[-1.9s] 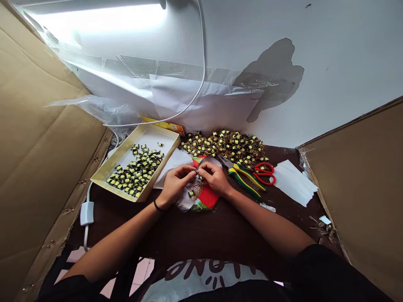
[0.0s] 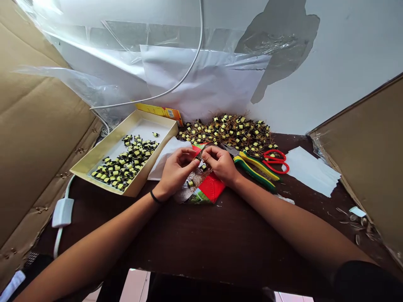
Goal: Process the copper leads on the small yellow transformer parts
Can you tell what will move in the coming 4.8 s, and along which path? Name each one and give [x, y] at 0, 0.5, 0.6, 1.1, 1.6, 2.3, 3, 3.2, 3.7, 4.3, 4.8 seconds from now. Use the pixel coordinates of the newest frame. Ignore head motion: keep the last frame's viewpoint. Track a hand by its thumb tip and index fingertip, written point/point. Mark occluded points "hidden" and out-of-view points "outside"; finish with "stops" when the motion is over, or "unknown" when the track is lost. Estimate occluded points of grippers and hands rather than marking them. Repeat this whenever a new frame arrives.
right hand: [200, 153]/[204, 161] [199, 153]/[203, 161] [199, 153]/[203, 160] [198, 154]/[203, 161] [205, 154]/[201, 155] [202, 156]/[204, 161] [203, 156]/[205, 160] [203, 156]/[206, 160] [202, 158]/[200, 157] [201, 161]/[203, 166] [200, 163]/[203, 166]

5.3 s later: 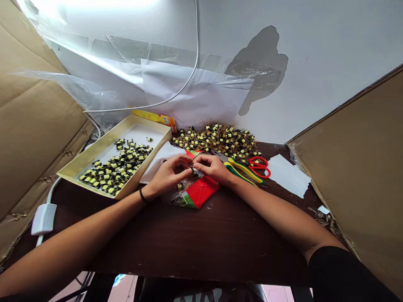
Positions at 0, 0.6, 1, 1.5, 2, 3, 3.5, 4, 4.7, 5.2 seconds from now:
left hand: [194, 171]/[193, 162] [194, 170]/[192, 162] [194, 170]/[193, 161] [189, 163]/[190, 163] [193, 167]/[191, 168] [193, 168]/[188, 175] [187, 158]/[186, 163] [195, 170]/[192, 165] [194, 169]/[195, 166] [192, 167]/[193, 167]

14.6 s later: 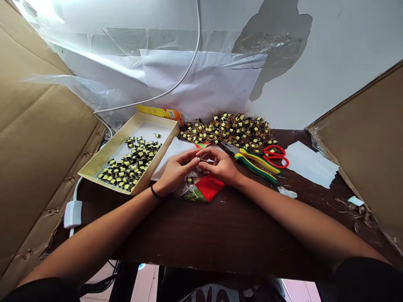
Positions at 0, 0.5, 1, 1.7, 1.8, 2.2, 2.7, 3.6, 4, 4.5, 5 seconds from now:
left hand: [201, 160]/[203, 150] [203, 161]/[205, 151] [206, 164]/[206, 158] [205, 162]/[204, 157] [205, 162]/[204, 158] [203, 160]/[204, 157] [201, 160]/[203, 154] [198, 158]/[200, 157] [197, 157]/[199, 158] [201, 161]/[198, 157] [200, 160]/[196, 155]
right hand: [196, 166]/[197, 157] [198, 162]/[196, 156] [199, 160]/[196, 160] [203, 157]/[200, 161] [203, 157]/[200, 162] [202, 157]/[203, 161] [202, 158]/[204, 163] stops

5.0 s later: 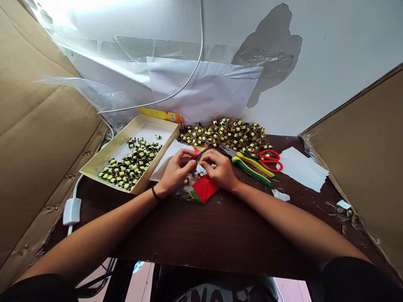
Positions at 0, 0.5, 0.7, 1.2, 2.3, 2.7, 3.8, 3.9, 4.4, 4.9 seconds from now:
left hand: [199, 161]/[195, 157] [204, 166]/[198, 159] [205, 169]/[198, 162] [202, 166]/[198, 157] [201, 165]/[199, 156] [201, 166]/[198, 156] [198, 163]/[196, 165] [198, 163]/[194, 169] [197, 165]/[192, 173] [193, 168]/[190, 177]
right hand: [200, 162]/[202, 167] [198, 163]/[201, 168] [198, 164]/[200, 168] [200, 161]/[200, 164] [197, 166]/[197, 162] [197, 167]/[195, 163] [193, 168]/[194, 168] stops

